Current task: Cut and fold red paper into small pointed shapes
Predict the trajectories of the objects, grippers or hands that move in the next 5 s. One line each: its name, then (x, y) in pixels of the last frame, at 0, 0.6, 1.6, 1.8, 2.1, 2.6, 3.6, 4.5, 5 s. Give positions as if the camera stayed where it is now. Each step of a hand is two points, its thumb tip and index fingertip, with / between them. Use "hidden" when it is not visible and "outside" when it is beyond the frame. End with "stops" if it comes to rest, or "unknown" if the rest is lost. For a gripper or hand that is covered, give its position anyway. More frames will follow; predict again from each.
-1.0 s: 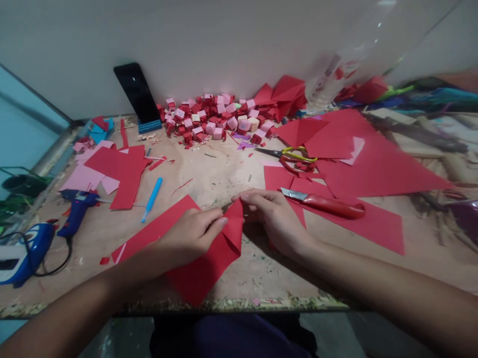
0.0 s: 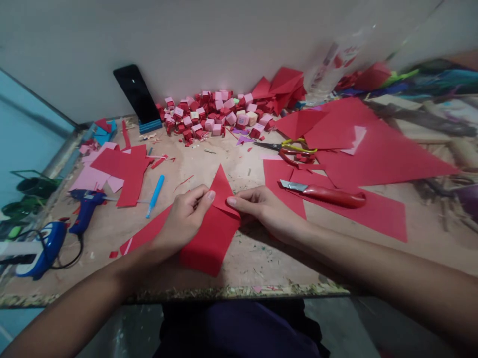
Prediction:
red paper piece: (213, 226) (216, 219) (231, 205) (216, 173) (216, 171) (221, 178) (232, 211) (227, 219) (225, 219)
left hand: (213, 192)/(207, 209) (211, 184)/(207, 201) (214, 193)/(212, 188) (215, 188)/(213, 181) (221, 194)/(217, 188) (215, 191)/(209, 187) (212, 188)/(211, 187) (221, 195)/(221, 194) (216, 192)/(214, 197)
right hand: (223, 198)/(228, 213) (225, 196)/(229, 210) (246, 167)/(238, 190) (237, 179)/(229, 191) (229, 189)/(230, 195) (233, 189)/(229, 187) (234, 189)/(228, 188) (231, 188)/(232, 198) (232, 190)/(232, 195)

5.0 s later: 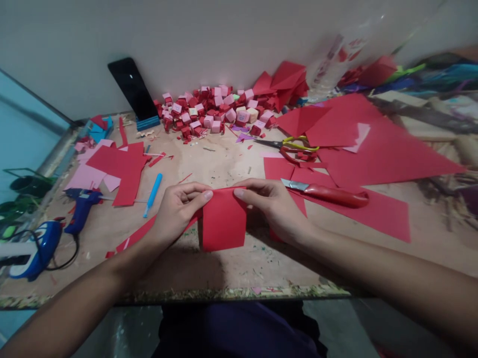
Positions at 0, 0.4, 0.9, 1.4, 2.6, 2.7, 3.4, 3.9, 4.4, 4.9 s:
red paper piece: (224, 220) (223, 219) (227, 225) (225, 226) (229, 210) (230, 207) (234, 199) (234, 203) (233, 200) (233, 199)
left hand: (214, 192)/(213, 196) (212, 191)/(211, 198) (218, 196)/(217, 205) (215, 195)/(215, 206) (225, 205)/(216, 213) (225, 206)/(217, 212) (224, 203)/(217, 213) (225, 206)/(215, 217) (226, 204)/(213, 213) (225, 201)/(218, 208)
right hand: (231, 189)/(231, 195) (232, 190)/(233, 197) (229, 194)/(231, 203) (227, 196)/(229, 205) (236, 180)/(236, 191) (238, 178)/(238, 189) (231, 185)/(234, 195) (236, 181)/(238, 187) (239, 173)/(242, 184) (233, 185)/(234, 190)

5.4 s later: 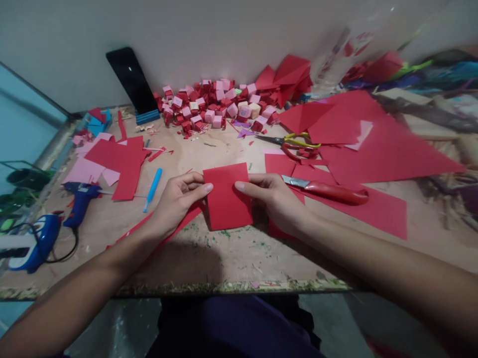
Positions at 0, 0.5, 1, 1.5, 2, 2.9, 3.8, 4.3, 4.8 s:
red paper piece: (228, 197) (226, 192) (224, 195) (228, 195) (238, 200) (220, 217) (224, 213) stops
red utility knife: (328, 191) (328, 191) (328, 191) (328, 191) (328, 191) (316, 194) (279, 224) (252, 239) (253, 241)
left hand: (214, 185)/(208, 188) (208, 175)/(204, 175) (194, 164)/(200, 177) (204, 176)/(201, 179) (208, 192)/(204, 177) (215, 263)/(217, 249) (208, 257)/(222, 220) (207, 249)/(217, 214) (208, 249)/(217, 212)
right hand: (232, 183)/(231, 189) (230, 187)/(243, 199) (229, 191)/(240, 200) (230, 191)/(232, 193) (236, 193)/(234, 188) (306, 194)/(298, 179) (298, 228)/(282, 218) (268, 244)/(246, 234) (269, 244)/(246, 234)

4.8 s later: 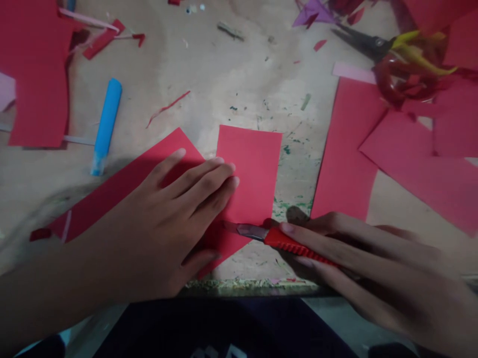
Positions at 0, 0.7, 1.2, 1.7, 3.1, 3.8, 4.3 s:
red paper piece: (246, 184) (243, 188) (242, 187) (245, 186) (245, 186) (244, 178) (339, 189)
red utility knife: (302, 248) (330, 258) (357, 266) hidden (312, 249) (428, 167) (424, 168)
left hand: (216, 242)/(234, 185) (216, 241)/(238, 183) (218, 244)/(241, 185) (213, 238)/(238, 185) (211, 237)/(237, 186) (219, 259)/(228, 229) (241, 213)/(253, 203)
right hand: (323, 250)/(283, 227) (349, 264)/(307, 229) (382, 271)/(334, 239) unknown

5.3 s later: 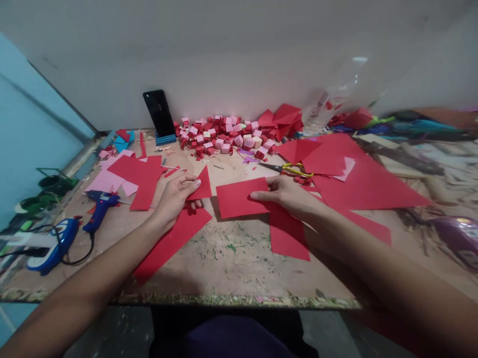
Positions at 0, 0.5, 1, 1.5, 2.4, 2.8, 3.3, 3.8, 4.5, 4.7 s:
red paper piece: (242, 198) (242, 201) (242, 205) (243, 208) (235, 210) (235, 204) (240, 209) (242, 196) (236, 196) (233, 199)
small red paper triangle: (201, 186) (219, 201) (254, 156) (281, 123) hidden hidden hidden hidden hidden hidden
left hand: (205, 181)/(198, 183) (221, 194)/(213, 193) (220, 199)/(219, 204) (228, 229)/(230, 213) (234, 229)/(231, 212) (231, 217)/(231, 204) (238, 230)/(236, 207) (229, 221)/(231, 221) (232, 214)/(217, 211) (231, 218)/(224, 222)
right hand: (246, 192)/(254, 196) (220, 200)/(224, 207) unknown

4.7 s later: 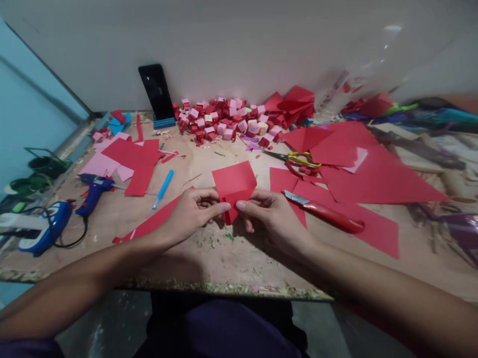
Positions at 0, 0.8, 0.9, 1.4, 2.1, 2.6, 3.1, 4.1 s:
red paper piece: (235, 186) (238, 191) (238, 191) (238, 193) (231, 187) (225, 179) (254, 230) (233, 241)
left hand: (232, 206)/(224, 210) (227, 207)/(223, 220) (226, 207)/(223, 221) (229, 206)/(223, 221) (224, 195)/(218, 213) (220, 191)/(216, 208) (217, 209)/(223, 213) (232, 224)/(215, 233)
right hand: (233, 201)/(240, 209) (232, 198)/(251, 223) (232, 198)/(250, 223) (232, 198)/(251, 224) (222, 214)/(230, 229) (221, 213)/(223, 231) (235, 195)/(233, 220) (233, 205)/(237, 213)

